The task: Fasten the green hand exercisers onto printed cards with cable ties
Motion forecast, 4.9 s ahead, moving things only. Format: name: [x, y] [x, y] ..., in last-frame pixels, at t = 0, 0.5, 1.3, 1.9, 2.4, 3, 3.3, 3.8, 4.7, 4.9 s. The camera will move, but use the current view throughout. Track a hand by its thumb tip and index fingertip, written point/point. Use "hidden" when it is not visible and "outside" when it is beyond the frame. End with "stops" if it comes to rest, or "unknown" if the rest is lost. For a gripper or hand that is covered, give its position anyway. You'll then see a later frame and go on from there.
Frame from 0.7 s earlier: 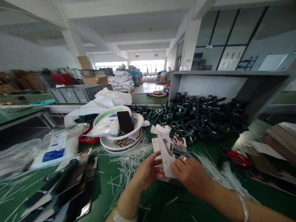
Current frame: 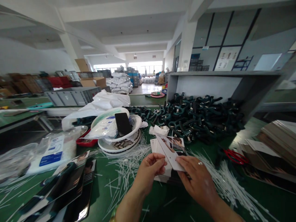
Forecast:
printed card: [170, 154] [176, 146] [170, 145] [167, 154] [172, 153] [171, 153] [170, 156] [168, 159] [171, 162] [171, 162]
green hand exerciser: hidden hidden hidden hidden [178, 123] [187, 122] [173, 125] [165, 153] [167, 156] [169, 156]
white cable tie: [166, 160] [181, 153] [180, 159] [157, 158] [156, 155] [156, 156] [155, 156] hidden hidden hidden
left hand: [166, 160]/[164, 159] [178, 153]/[177, 156] [182, 156]/[178, 160] [163, 159]/[160, 155] [163, 162]/[159, 150] [164, 162]/[160, 150] [164, 162]/[160, 150] [158, 164]/[154, 146] [161, 152]/[160, 150] [162, 151]/[161, 150]
right hand: [179, 169]/[176, 160] [188, 159]/[183, 152] [188, 161]/[182, 155] [175, 164]/[172, 157] [178, 126]/[180, 120] [190, 114]/[193, 118] [174, 119]/[177, 125] [172, 147]/[170, 142] [176, 160]/[169, 152] [179, 158]/[171, 150]

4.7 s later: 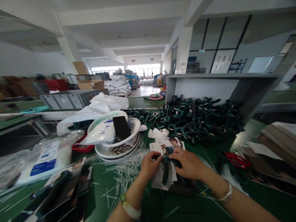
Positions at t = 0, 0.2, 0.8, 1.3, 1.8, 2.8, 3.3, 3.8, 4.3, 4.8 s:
white cable tie: [164, 155] [166, 154] [167, 155] [176, 151] [171, 156] [171, 156] [171, 156] [171, 155] [173, 152] [170, 151]
left hand: [162, 157]/[160, 155] [163, 157]/[162, 155] [163, 157]/[162, 156] [171, 148]/[171, 147] [169, 154]/[172, 154] [169, 153]/[172, 154] [169, 154]/[172, 155] [168, 155]/[173, 156] [172, 155]/[174, 156] [169, 155]/[169, 151]
right hand: [178, 166]/[169, 158] [181, 164]/[171, 155] [174, 158]/[173, 160] [171, 158]/[171, 161] [170, 157]/[171, 162] [170, 158]/[172, 162] [170, 158]/[172, 163] [170, 157]/[173, 162] [172, 157]/[172, 157] [170, 150]/[168, 150]

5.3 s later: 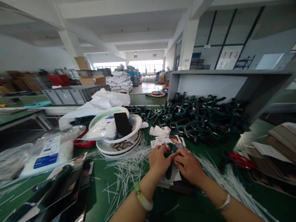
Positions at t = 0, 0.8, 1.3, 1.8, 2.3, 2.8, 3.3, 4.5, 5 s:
red-handled scissors: [240, 160] [240, 160] [240, 160] [240, 160] [240, 160] [240, 160] [240, 160] [240, 160] [233, 157]
white cable tie: hidden hidden [165, 166] [165, 165] [167, 164] [167, 164] [170, 161] [170, 171] [171, 170]
left hand: [174, 154]/[169, 151] [170, 150]/[168, 146] [161, 163]/[161, 164] [161, 165]/[164, 164] [161, 165]/[166, 164] [165, 166]/[167, 165] [167, 166]/[169, 165] [164, 164]/[161, 165] [167, 165]/[163, 162]
right hand: [177, 160]/[175, 163] [181, 167]/[176, 165] [171, 176]/[170, 178] [168, 164]/[168, 160] [167, 167]/[167, 160] [165, 169]/[166, 163] [176, 156]/[175, 158] [176, 176]/[174, 179] [237, 158]/[235, 159]

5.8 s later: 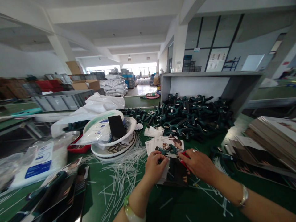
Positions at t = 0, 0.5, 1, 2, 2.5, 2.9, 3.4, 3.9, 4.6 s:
printed card: [170, 162] [170, 162] [170, 162] [170, 162] [170, 162] [166, 161] [116, 171] [52, 185] [52, 185]
green hand exerciser: [167, 154] [168, 154] [167, 155] [164, 155] [165, 156] [166, 156] [115, 168] [43, 185] [43, 185]
red-handled scissors: [183, 158] [182, 162] [184, 168] [172, 158] [172, 159] [197, 147] [216, 147] [221, 154] [221, 154]
left hand: [166, 159]/[166, 161] [166, 159]/[166, 161] [153, 157]/[151, 155] [159, 162]/[156, 164] [159, 162]/[156, 164] [156, 165]/[155, 162] unknown
right hand: [186, 160]/[179, 155] [184, 162]/[177, 157] [184, 178]/[180, 168] [173, 168]/[171, 162] [176, 171]/[169, 162] [189, 153]/[186, 149] [208, 151]/[207, 153] [196, 150]/[195, 154] [204, 138]/[202, 140]

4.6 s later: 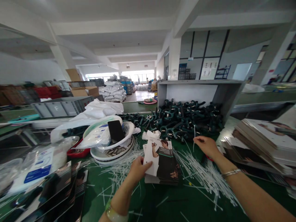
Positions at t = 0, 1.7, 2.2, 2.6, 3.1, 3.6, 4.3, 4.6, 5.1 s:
printed card: [160, 158] [170, 164] [168, 167] [153, 163] [148, 165] [166, 161] [167, 162] [160, 158] [161, 161]
white cable tie: [194, 137] hidden hidden [160, 154] [156, 153] [162, 152] hidden hidden hidden
left hand: [152, 162]/[148, 162] [160, 169]/[161, 158] [157, 170]/[160, 160] [151, 163]/[155, 163] [148, 164]/[151, 160] [156, 164]/[159, 158] [160, 164]/[158, 157] [156, 158]/[151, 149] [154, 163]/[150, 151]

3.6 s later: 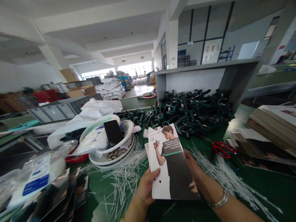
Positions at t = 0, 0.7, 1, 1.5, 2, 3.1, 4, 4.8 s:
printed card: [171, 163] [172, 164] [164, 159] [164, 162] [165, 161] [162, 159] [177, 159] [182, 154]
white cable tie: hidden hidden hidden [194, 148] [179, 164] [165, 145] [169, 171] [185, 165]
left hand: [159, 170]/[163, 160] [164, 170]/[162, 159] [158, 163]/[153, 150] [157, 168]/[151, 152] [160, 168]/[154, 156] [155, 163]/[158, 159] [170, 176]/[171, 172] [184, 159]/[183, 164]
right hand: [171, 152]/[167, 151] [181, 148]/[177, 145] [199, 157]/[201, 158] [198, 151]/[200, 156] [174, 158]/[176, 160] [173, 167]/[172, 171] [183, 177]/[177, 170] [196, 169]/[191, 159]

